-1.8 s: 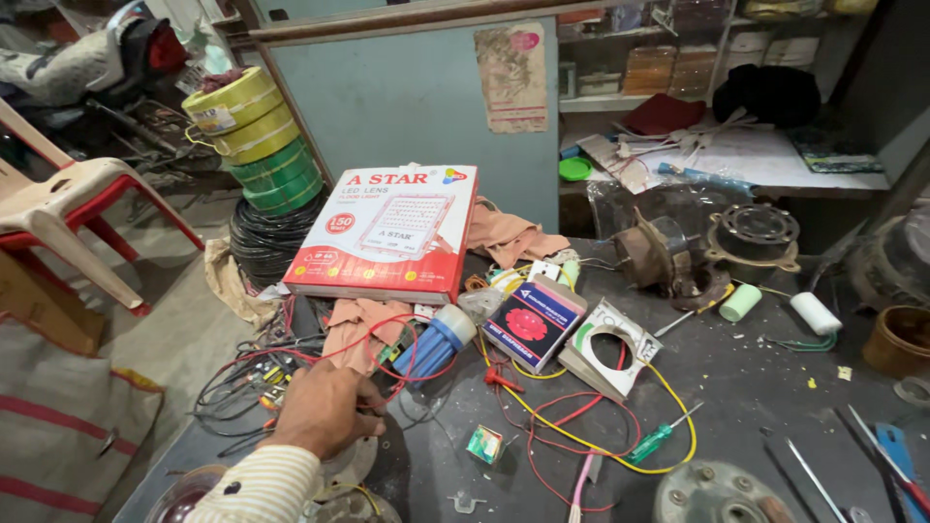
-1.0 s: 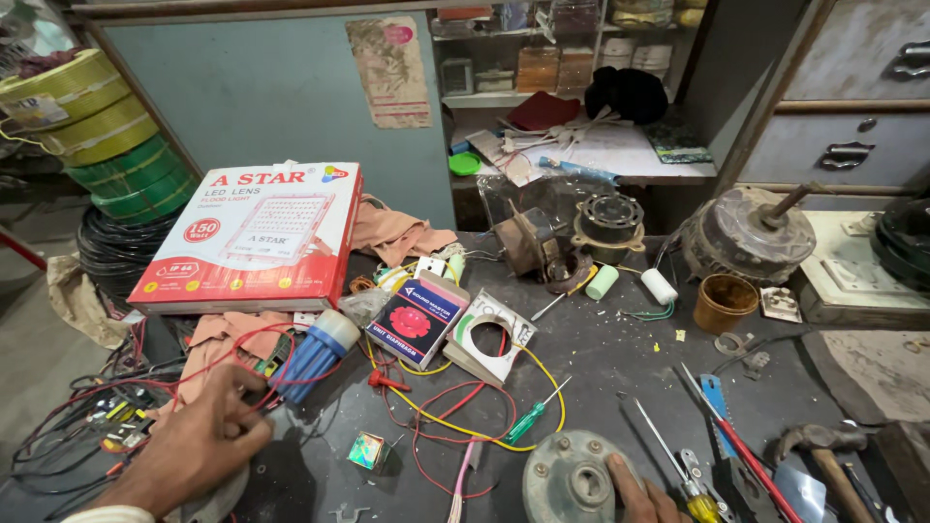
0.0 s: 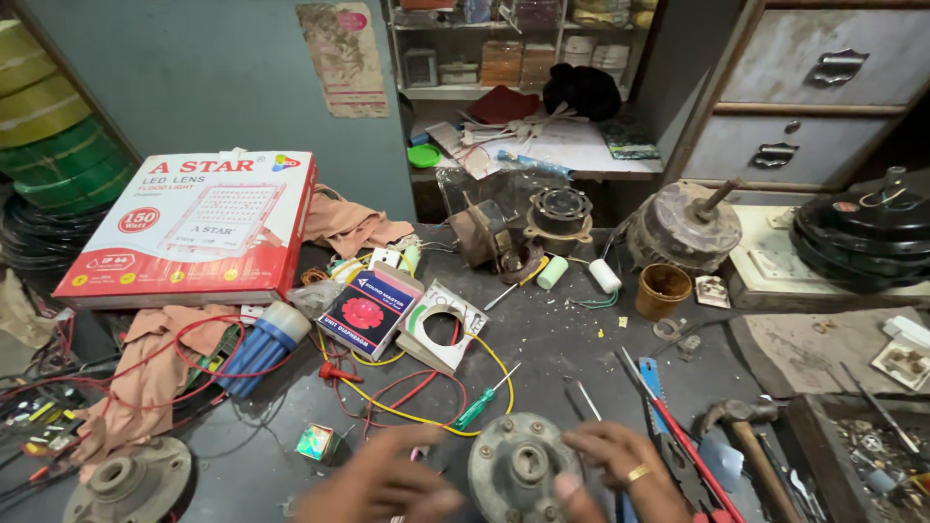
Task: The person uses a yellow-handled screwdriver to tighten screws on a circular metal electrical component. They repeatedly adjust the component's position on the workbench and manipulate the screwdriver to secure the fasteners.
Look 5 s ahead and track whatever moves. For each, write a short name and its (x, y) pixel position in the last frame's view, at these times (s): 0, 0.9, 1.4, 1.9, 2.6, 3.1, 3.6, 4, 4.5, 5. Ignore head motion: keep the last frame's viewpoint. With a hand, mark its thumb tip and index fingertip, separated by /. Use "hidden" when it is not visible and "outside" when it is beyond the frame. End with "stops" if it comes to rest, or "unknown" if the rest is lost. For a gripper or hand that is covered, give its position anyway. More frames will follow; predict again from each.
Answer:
left hand: (423, 479)/(432, 434) outside/(484, 414) outside/(481, 407) stops
right hand: (582, 475)/(576, 444) (596, 483)/(579, 461) (582, 503)/(568, 480) (577, 498)/(570, 476) (575, 493)/(575, 478) (577, 496)/(575, 477) (568, 490)/(576, 479) (572, 495)/(577, 478) (571, 486)/(565, 463) (566, 485)/(576, 475)

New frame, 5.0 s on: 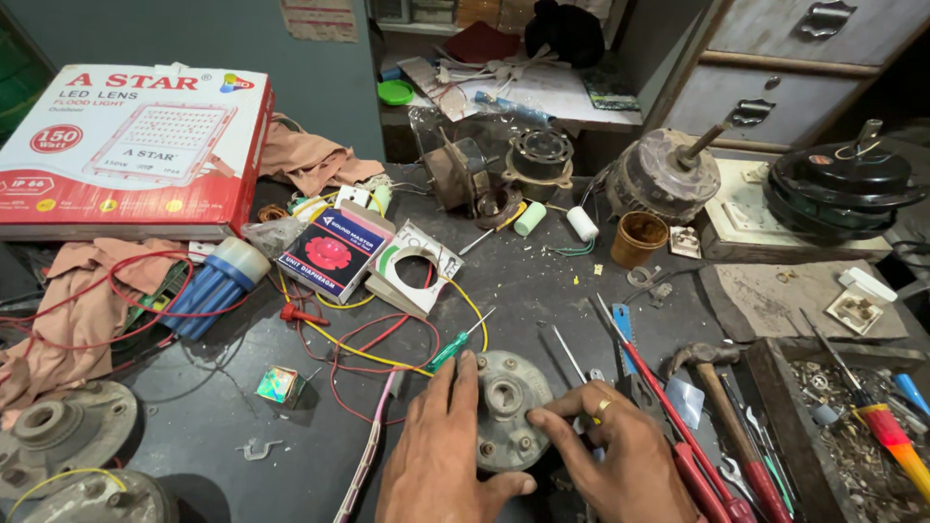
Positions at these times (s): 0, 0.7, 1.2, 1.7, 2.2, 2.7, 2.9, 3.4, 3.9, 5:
left hand: (525, 489)/(460, 346) (525, 482)/(463, 345) (525, 503)/(475, 355) (522, 504)/(470, 357) (522, 502)/(469, 356) (522, 501)/(470, 362) (522, 501)/(469, 357) (524, 497)/(472, 354) (527, 501)/(469, 354) (528, 495)/(478, 351)

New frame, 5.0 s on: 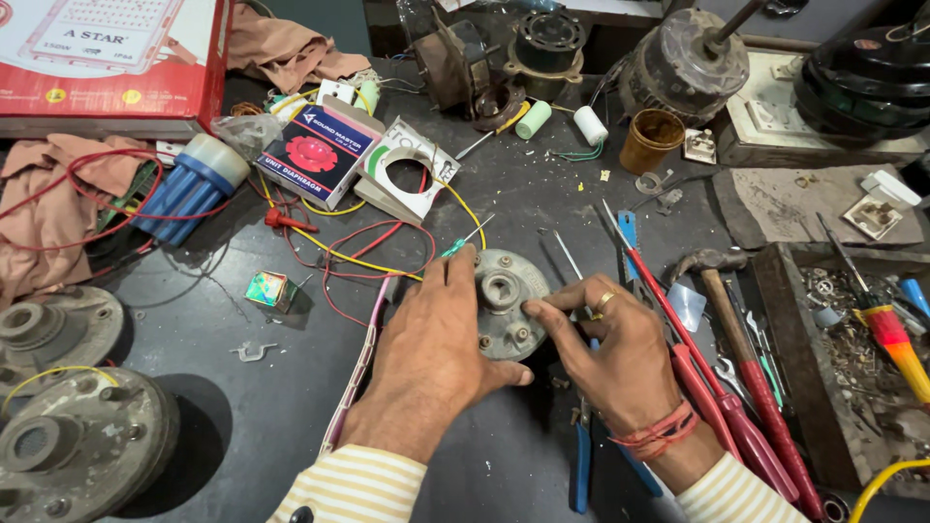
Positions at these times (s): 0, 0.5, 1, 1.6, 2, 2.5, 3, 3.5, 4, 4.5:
yellow-handled screwdriver: (591, 309) (607, 327) (686, 256) (675, 219) (665, 224) (651, 204) (606, 201) (619, 218) (635, 230) (616, 216)
left hand: (516, 385)/(467, 247) (520, 389)/(461, 249) (557, 342)/(488, 227) (540, 317)/(498, 239) (541, 319)/(499, 241) (541, 321)/(502, 244) (544, 322)/(500, 243) (548, 344)/(501, 245) (544, 331)/(501, 245) (544, 339)/(500, 245)
right hand: (535, 313)/(548, 309) (616, 386)/(639, 341) (716, 251)/(712, 235) (676, 211)/(788, 131) (655, 223)/(764, 157) (637, 202)/(741, 99) (611, 219)/(658, 111) (627, 205)/(681, 116) (637, 209)/(690, 114) (648, 197)/(670, 103)

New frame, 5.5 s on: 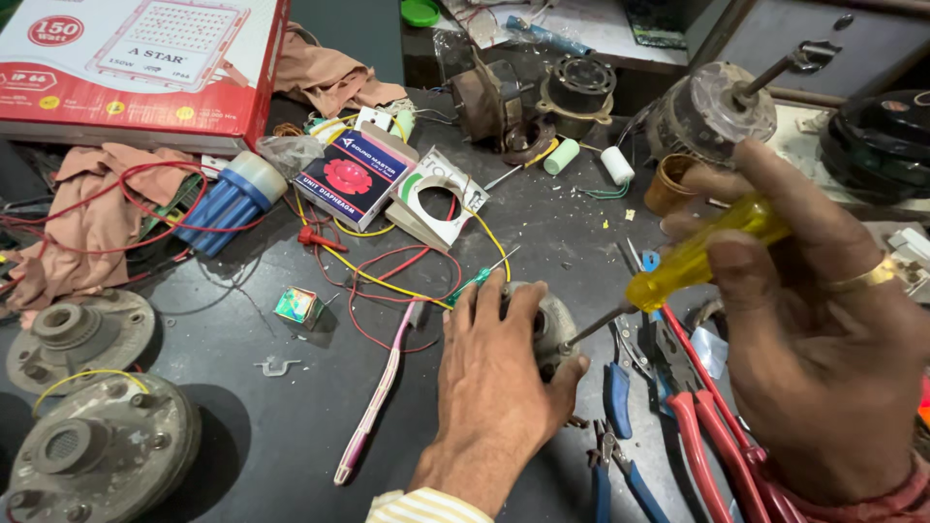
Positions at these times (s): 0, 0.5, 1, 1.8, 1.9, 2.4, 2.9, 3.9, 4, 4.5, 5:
yellow-handled screwdriver: (680, 270) (704, 274) (689, 264) (748, 265) (815, 248) (775, 257) (768, 265) (777, 261) (770, 259) (713, 278) (707, 287)
left hand: (580, 368)/(539, 278) (575, 360)/(567, 330) (573, 352)/(560, 316) (578, 357)/(568, 319) (574, 356)/(569, 320) (570, 347)/(563, 332) (567, 342)/(565, 325) (571, 356)/(575, 342) (568, 365)/(575, 340) (571, 362)/(569, 337) (573, 360)/(568, 334)
right hand: (719, 249)/(749, 162) (739, 225)/(774, 155) (722, 243)/(751, 149) (807, 231)/(847, 147) (892, 195)/(881, 147) (825, 199)/(861, 140) (813, 207)/(840, 149) (821, 202)/(859, 145) (830, 208)/(869, 145) (736, 254)/(782, 190) (746, 265)/(789, 201)

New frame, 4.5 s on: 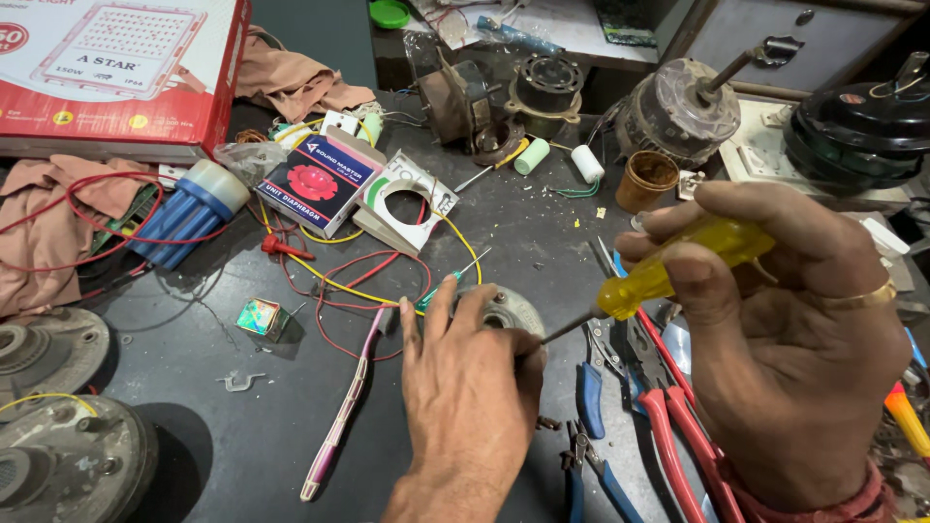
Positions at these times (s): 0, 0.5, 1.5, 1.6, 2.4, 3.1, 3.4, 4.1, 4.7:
yellow-handled screwdriver: (654, 279) (640, 290) (590, 289) (596, 291) (611, 294) (607, 297) (623, 288) (630, 298) (774, 232)
left hand: (536, 365)/(533, 340) (537, 363)/(532, 337) (533, 365)/(530, 340) (532, 367)/(529, 342) (537, 364)/(534, 340) (535, 371)/(534, 340) (542, 371)/(536, 337) (543, 370)/(537, 336) (539, 400)/(545, 303)
right hand: (675, 253)/(716, 188) (685, 265)/(723, 200) (633, 274)/(661, 179) (629, 265)/(666, 178) (640, 264)/(685, 169) (630, 276)/(660, 186) (655, 257)/(694, 174) (641, 257)/(691, 169) (788, 211)/(780, 191)

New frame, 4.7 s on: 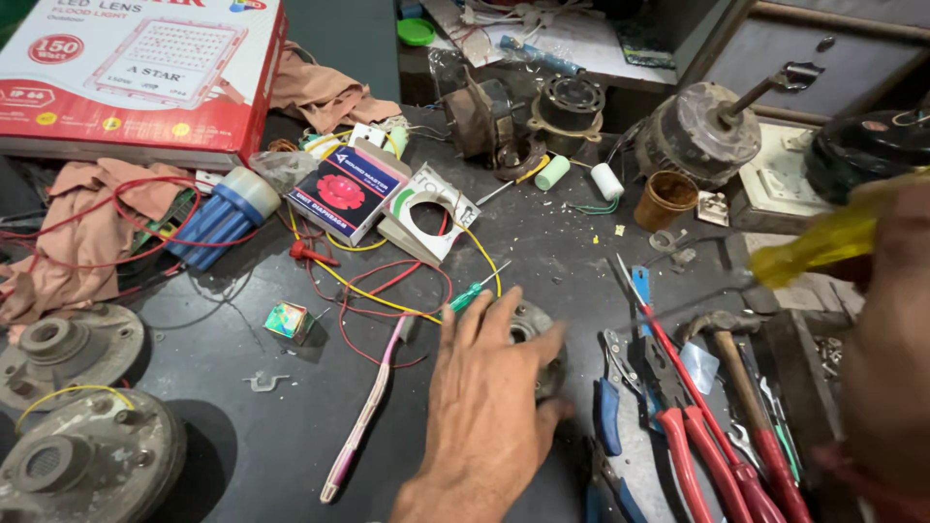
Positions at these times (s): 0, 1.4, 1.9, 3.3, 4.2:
yellow-handled screwdriver: (799, 257) (611, 353) stops
left hand: (557, 415)/(566, 318) (533, 430)/(476, 288) (533, 430)/(473, 286) (529, 427)/(481, 283) (531, 432)/(480, 294)
right hand: (812, 237)/(804, 216) (569, 356)/(558, 342) (561, 374)/(548, 357) (550, 367)/(559, 362) (563, 377)/(557, 363)

